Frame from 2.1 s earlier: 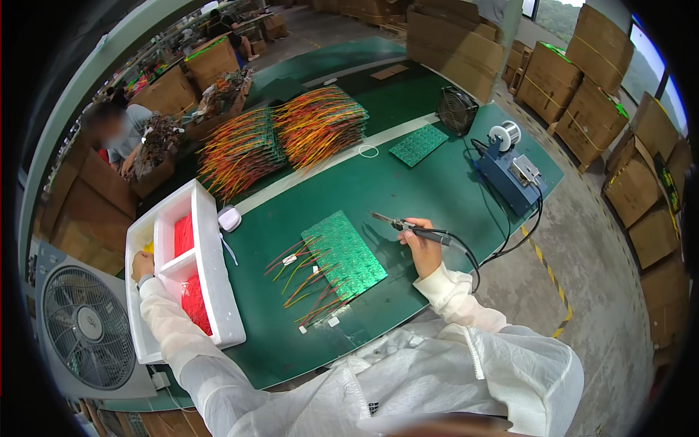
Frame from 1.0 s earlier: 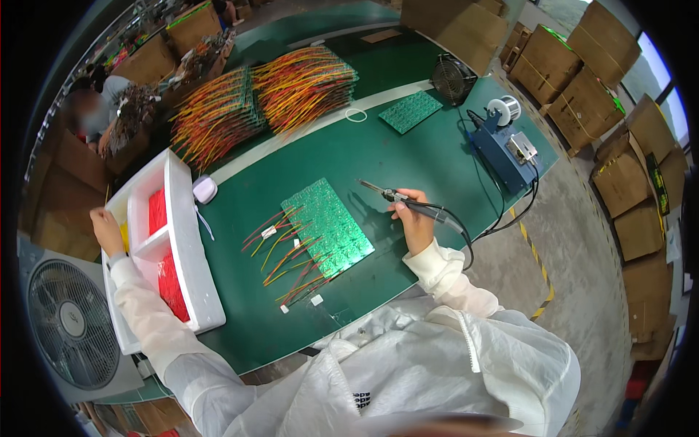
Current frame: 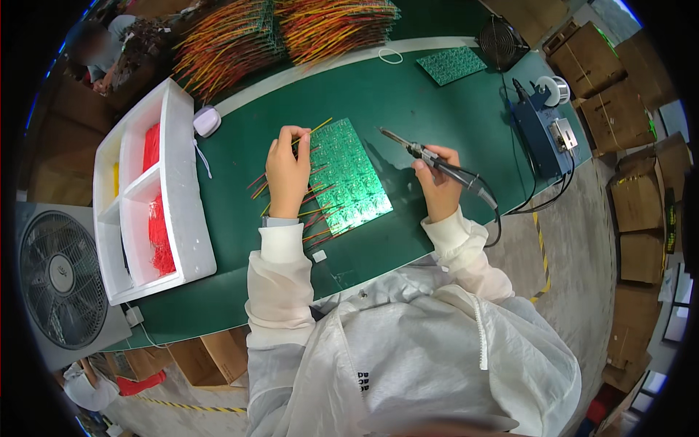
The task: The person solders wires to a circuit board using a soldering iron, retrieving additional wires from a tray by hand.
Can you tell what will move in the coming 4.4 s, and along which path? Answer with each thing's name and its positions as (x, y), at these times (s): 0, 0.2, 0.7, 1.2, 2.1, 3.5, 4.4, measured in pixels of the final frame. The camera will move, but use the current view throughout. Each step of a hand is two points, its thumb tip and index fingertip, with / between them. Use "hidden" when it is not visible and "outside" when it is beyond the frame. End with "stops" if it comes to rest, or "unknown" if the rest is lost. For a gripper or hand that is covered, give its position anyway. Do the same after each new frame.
soldering iron: (437, 162) (426, 143) (400, 149) (399, 154) (392, 155) (401, 152) (411, 146)
single yellow wire: (312, 131) (318, 138) (311, 163) (309, 173) hidden (308, 170) (297, 170)
left hand: (307, 135)/(303, 135) (311, 140)/(309, 140) (318, 157)/(316, 152) (321, 160)/(316, 157) unknown
right hand: (416, 163)/(428, 148) (402, 145)/(415, 131) (378, 154)/(393, 138) (386, 158)/(402, 146) (378, 163)/(394, 146) (390, 158)/(405, 144) (395, 148)/(408, 138)

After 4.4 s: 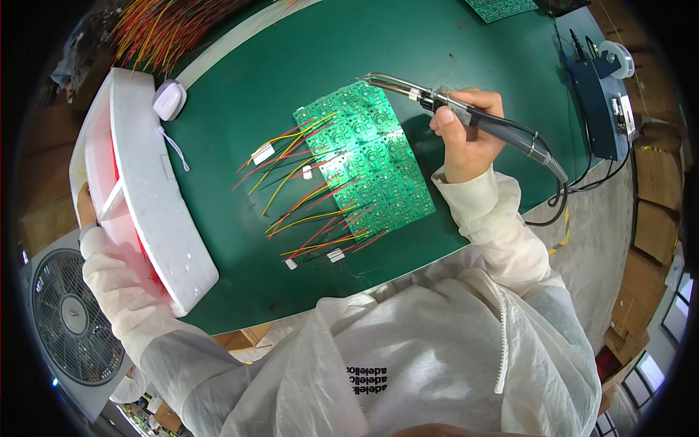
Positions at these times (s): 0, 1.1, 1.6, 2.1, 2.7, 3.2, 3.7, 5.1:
soldering iron: (459, 110) (459, 113) (463, 111) (460, 106) (466, 110) (476, 146) (456, 153) (443, 157)
bunch of yellow wires: hidden (80, 191) (213, 154) (205, 176) (239, 196) (321, 150) (328, 148) (336, 146)
left hand: (93, 186)/(95, 179) (78, 200)/(71, 163) (198, 148)/(184, 119) (159, 171)/(164, 150) (216, 148)/(220, 141) (337, 145)/(334, 143) stops
right hand: (437, 111)/(455, 97) (439, 115)/(456, 100) (438, 112)/(455, 96) (443, 109)/(460, 93) (445, 110)/(463, 97) (458, 146)/(476, 129) (436, 153)/(454, 137) (419, 162)/(439, 140)

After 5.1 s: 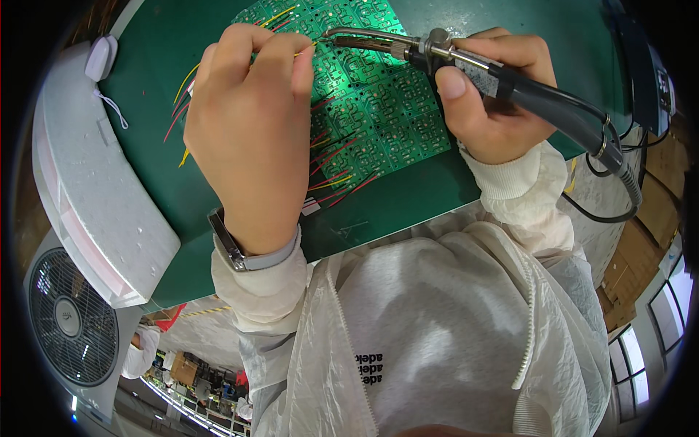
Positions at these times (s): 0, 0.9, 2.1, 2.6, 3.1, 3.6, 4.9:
bunch of yellow wires: (298, 54) (285, 56) (278, 58) (277, 58) (279, 57) (281, 58) hidden
left hand: (301, 54)/(296, 49) (281, 60)/(283, 47) (291, 56)/(288, 45) (291, 56)/(289, 45) (296, 52)/(290, 45) (297, 57)/(292, 50) unknown

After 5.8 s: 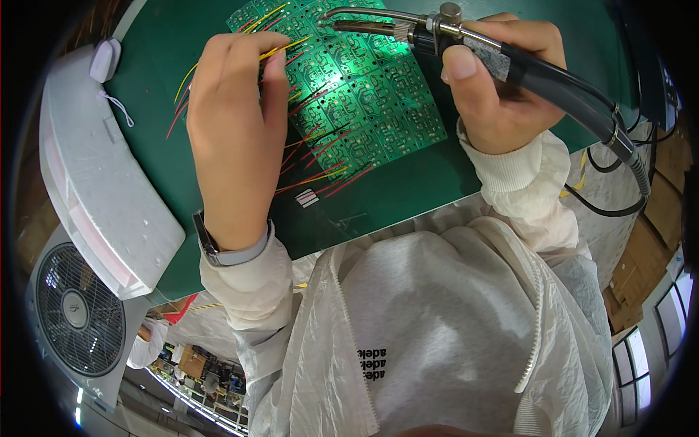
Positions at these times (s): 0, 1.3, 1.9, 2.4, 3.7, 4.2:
soldering iron: (488, 56) (468, 51) (531, 89) (518, 93) (487, 96) (488, 98)
bunch of yellow wires: (269, 52) (162, 191) (295, 92) (293, 92) (296, 84) (302, 82)
left hand: (279, 56)/(279, 41) (176, 160)/(177, 156) (307, 76)/(309, 57) (307, 78)/(302, 73) (312, 82)/(309, 72) (317, 78)/(316, 68)
right hand: (443, 48)/(479, 29) (420, 58)/(461, 29) (503, 86)/(537, 61) (483, 97)/(521, 66) (455, 102)/(492, 69) (456, 104)/(492, 70)

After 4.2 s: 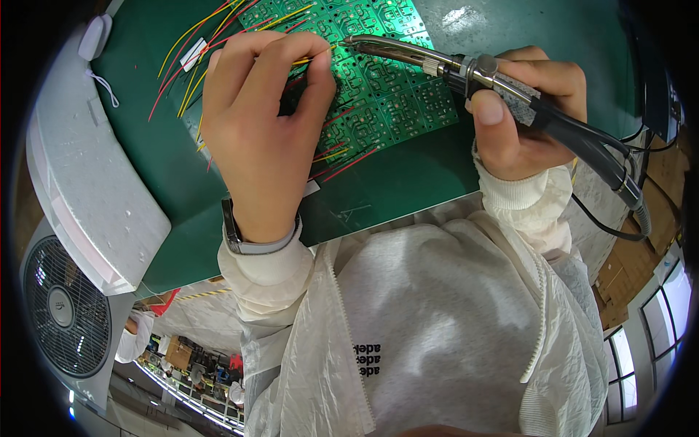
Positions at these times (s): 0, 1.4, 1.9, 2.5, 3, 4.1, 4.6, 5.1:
soldering iron: (505, 93) (510, 92) (500, 96) (520, 95) (531, 89) (540, 96) (551, 116) (540, 131)
bunch of yellow wires: (299, 62) (310, 64) (309, 64) (310, 63) (257, 55) (320, 132) (324, 106) (324, 102)
left hand: (316, 59)/(315, 48) (310, 58)/(319, 46) (312, 58)/(317, 47) (310, 59)/(314, 48) (260, 51)/(261, 21) (336, 121)/(334, 111) (344, 97)/(340, 90) (344, 91)/(339, 87)
right hand: (471, 96)/(510, 65) (468, 97)/(511, 62) (461, 99)/(507, 64) (490, 103)/(526, 67) (507, 95)/(534, 66) (517, 88)/(540, 73) (533, 115)/(557, 93) (513, 139)/(546, 101)

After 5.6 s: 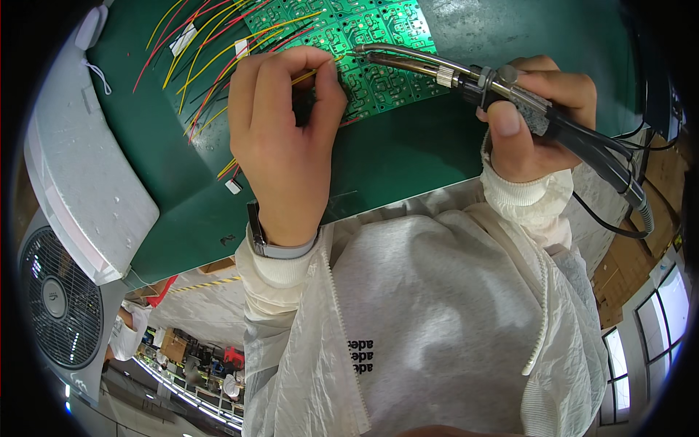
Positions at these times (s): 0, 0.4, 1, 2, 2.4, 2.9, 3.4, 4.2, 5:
soldering iron: (522, 102) (516, 104) (508, 121) (551, 95) (550, 84) (555, 81) (552, 81) (546, 137) (519, 145)
bunch of yellow wires: (304, 76) (304, 77) (310, 77) (313, 80) (281, 71) (225, 82) (220, 76) (311, 126) (308, 125)
left hand: (327, 64)/(322, 62) (326, 64)/(321, 62) (329, 70)/(324, 65) (325, 70)/(327, 64) (305, 66)/(299, 61) (246, 47)/(251, 41) (229, 88)/(228, 77) (332, 109)/(331, 104) (328, 113)/(332, 100)
right hand: (494, 110)/(528, 72) (485, 114)/(525, 75) (465, 128)/(509, 86) (536, 96)/(559, 72) (531, 83)/(553, 65) (538, 73)/(558, 63) (534, 75)/(554, 65) (530, 143)/(552, 111) (490, 156)/(523, 115)

